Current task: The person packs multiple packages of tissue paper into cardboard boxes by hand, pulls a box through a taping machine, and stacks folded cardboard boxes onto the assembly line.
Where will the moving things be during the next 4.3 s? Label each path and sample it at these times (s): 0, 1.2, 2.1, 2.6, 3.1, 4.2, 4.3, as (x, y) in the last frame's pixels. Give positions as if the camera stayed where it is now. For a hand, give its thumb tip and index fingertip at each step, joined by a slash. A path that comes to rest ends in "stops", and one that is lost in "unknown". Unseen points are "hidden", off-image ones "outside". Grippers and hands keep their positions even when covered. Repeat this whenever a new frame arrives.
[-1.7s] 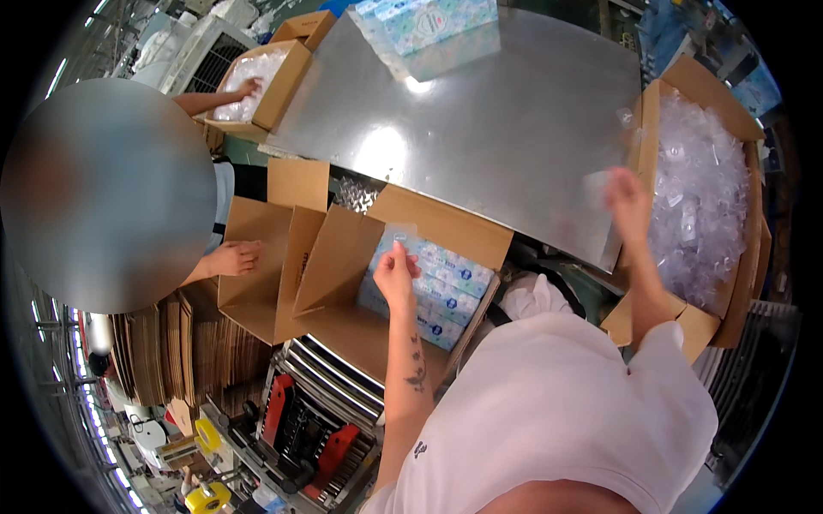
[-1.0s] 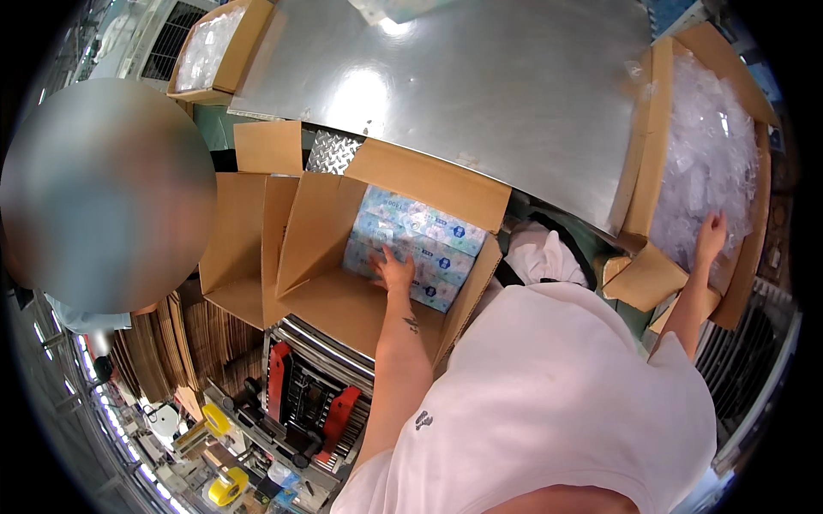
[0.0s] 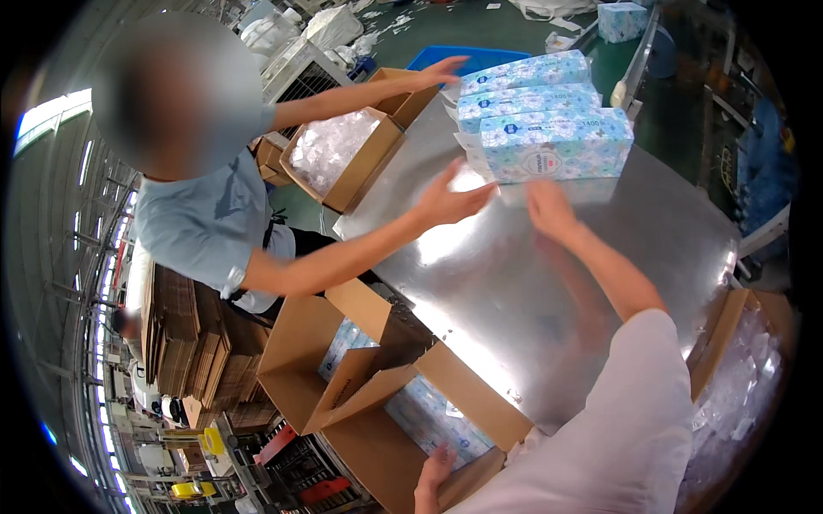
cardboard box: (418, 434) (425, 430) (421, 423) (407, 449) stops
blue floral tissue pack: (622, 22) (622, 22) (556, 131) (542, 143) (496, 362) (491, 356) (493, 355)
blue floral tissue pack: hidden (694, 28) (694, 28) (694, 28) (694, 28) (535, 143) (535, 154)
left hand: (451, 451)/(443, 445) (395, 476)/(392, 471) (399, 479)/(388, 478) (390, 479)/(364, 478) (538, 430)/(529, 396) (565, 433)/(552, 399) (565, 433)/(550, 398)
right hand: (534, 202)/(533, 198) (520, 373)/(512, 360) (502, 180)/(488, 155) (515, 206)/(514, 205) (527, 249)/(521, 239) (532, 205)/(531, 199) (537, 221)/(536, 215)

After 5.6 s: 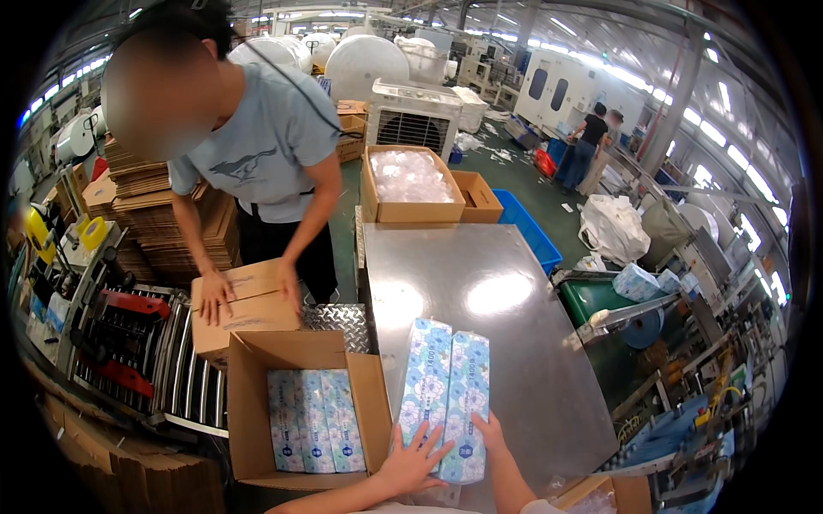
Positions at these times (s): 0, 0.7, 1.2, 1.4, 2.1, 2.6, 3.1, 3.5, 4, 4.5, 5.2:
blue floral tissue pack: (426, 383) (435, 361) (441, 345) (423, 383) (421, 381) (419, 391) (418, 400) (284, 365) (249, 400) (238, 396) (231, 405)
blue floral tissue pack: (467, 403) (465, 404) (467, 400) (464, 404) (461, 389) (462, 399) (461, 409) (370, 371) (286, 404) (280, 402) (275, 420)
blue floral tissue pack: (637, 283) (637, 283) (637, 283) (637, 283) (560, 293) (607, 290) (530, 368) (434, 382) (235, 361) (279, 376) (305, 412)
right hand: (473, 415)/(472, 403) (474, 412)/(471, 400) (478, 409)/(473, 399) (479, 405)/(472, 398) (493, 294)/(496, 277) (517, 365)/(519, 360) (511, 404)/(491, 401) (433, 400)/(417, 397) (371, 398)/(367, 391) (303, 442)/(306, 417) (306, 466)/(305, 444)

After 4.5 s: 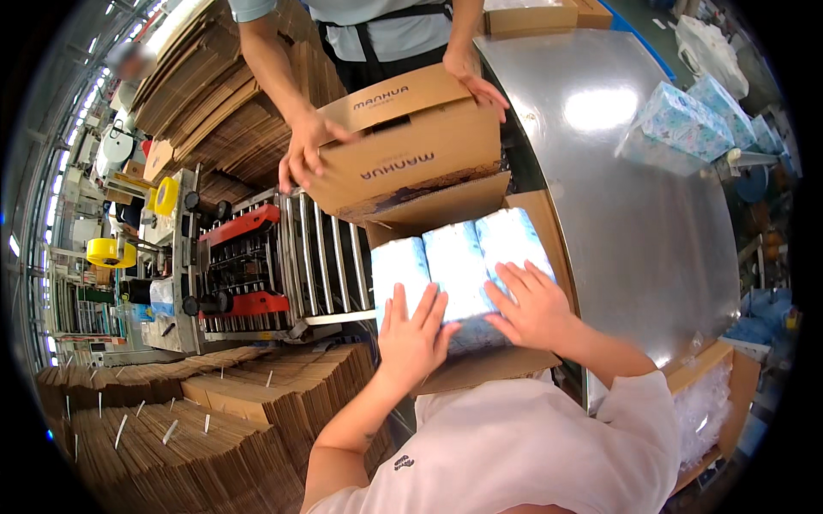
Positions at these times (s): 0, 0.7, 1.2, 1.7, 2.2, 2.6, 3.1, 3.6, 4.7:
blue floral tissue pack: (401, 283) (394, 298) (387, 310) (397, 319) (399, 314) (394, 304) (399, 320) (400, 324) (427, 297)
blue floral tissue pack: (458, 272) (457, 299) (463, 300) (467, 305) (467, 315) (464, 314) (475, 332) (476, 335) (470, 287)
blue floral tissue pack: (514, 254) (510, 297) (557, 294) (566, 301) (551, 299) (535, 290) (545, 289) (535, 292) (515, 278)
left hand: (454, 322)/(443, 293) (476, 297)/(443, 285) (443, 278)/(431, 257) (447, 316)/(435, 288) (458, 377)/(435, 323) (458, 352)/(455, 309) (470, 292)/(499, 268) (465, 304)/(511, 283) (441, 217)/(425, 216)
right hand: (493, 315)/(493, 283) (498, 346)/(498, 319) (499, 342)/(500, 318) (503, 353)/(511, 314) (515, 352)/(549, 289) (511, 355)/(518, 314) (514, 349)/(540, 300) (513, 353)/(526, 312) (458, 216)/(470, 201)

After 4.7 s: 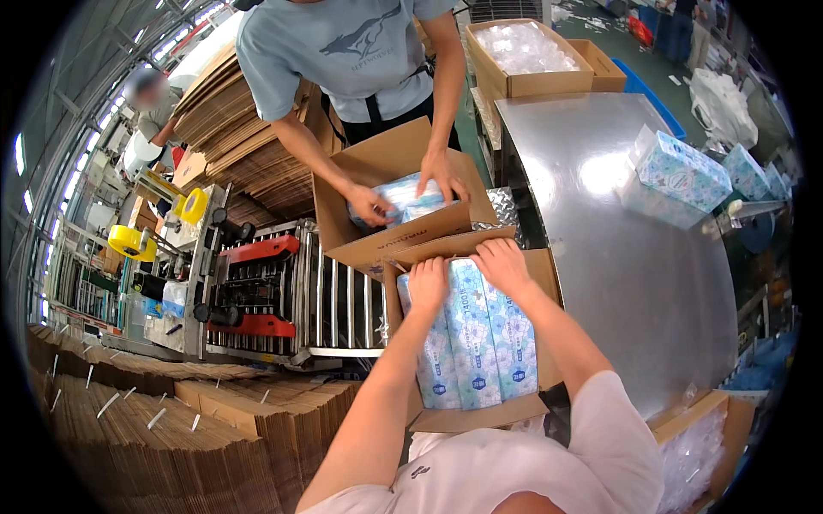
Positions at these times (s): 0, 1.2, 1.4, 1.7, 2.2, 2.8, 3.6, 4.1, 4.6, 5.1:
cardboard box: (473, 334) (474, 333) (486, 326) (469, 342) (453, 377) (340, 312) (245, 278) (207, 314) (207, 314) hidden
left hand: (452, 267)/(438, 265) (391, 281)/(394, 276) (470, 266)/(459, 259) (416, 309)/(407, 312) (385, 351)/(387, 354) (312, 272)/(292, 265) (269, 268)/(254, 262) unknown
right hand: (468, 268)/(480, 255) (491, 332)/(492, 307) (502, 337)/(505, 316) (560, 382)/(564, 383) (523, 395)/(526, 380) (387, 337)/(403, 332) (476, 374)/(481, 377) (452, 320)/(454, 312) (471, 358)/(471, 352) (473, 318)/(486, 283)

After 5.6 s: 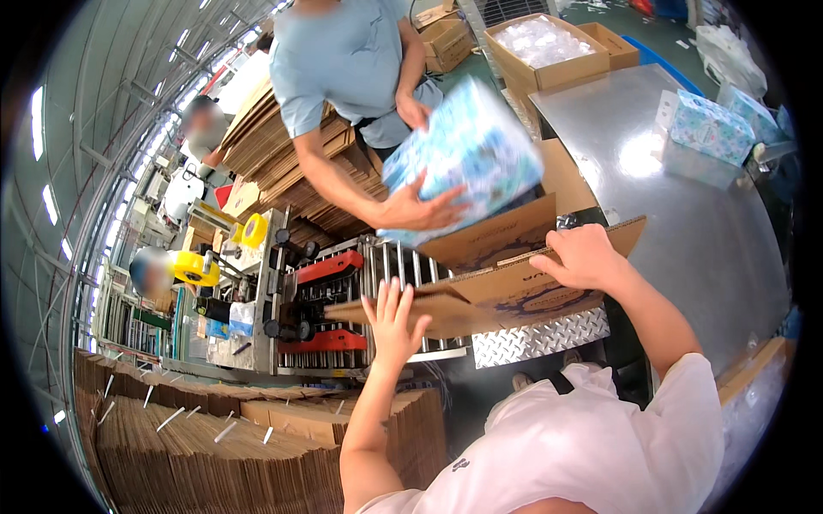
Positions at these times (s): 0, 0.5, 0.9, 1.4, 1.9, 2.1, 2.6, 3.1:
cardboard box: (495, 290) (543, 289) (516, 311) (506, 320) (538, 311) (509, 313) (473, 347) (519, 293)
left hand: (427, 316)/(409, 289) (490, 380)/(465, 378) (456, 405)/(485, 390) (444, 350)/(446, 352) (431, 335)/(428, 342) (403, 370)/(407, 370) (437, 421)/(419, 395) (523, 405)/(518, 379)
right hand: (537, 262)/(561, 250) (599, 238)/(610, 234) (557, 305)/(546, 281) (514, 288)/(524, 266) (632, 266)/(618, 260) (605, 257)/(591, 262) (568, 283)/(551, 292) (556, 288)/(557, 246)

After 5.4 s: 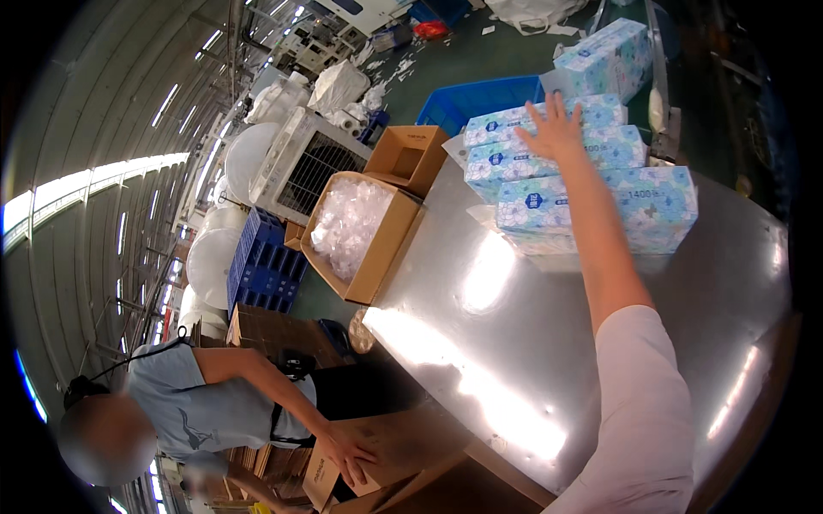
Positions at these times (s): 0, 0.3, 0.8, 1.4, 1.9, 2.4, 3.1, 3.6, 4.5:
bunch of three tissue packs: (572, 170) (567, 197) (585, 397) (587, 479) outside outside outside outside outside
left hand: outside outside (535, 512)/(540, 490) (517, 442)/(524, 420) outside outside (466, 484)/(452, 474) (507, 479)/(489, 461) outside
right hand: (520, 128)/(533, 102) (528, 116)/(542, 120) (498, 397)/(506, 388) (652, 361)/(627, 359) (511, 492)/(504, 473) outside/(452, 509) (460, 492)/(449, 481) unknown

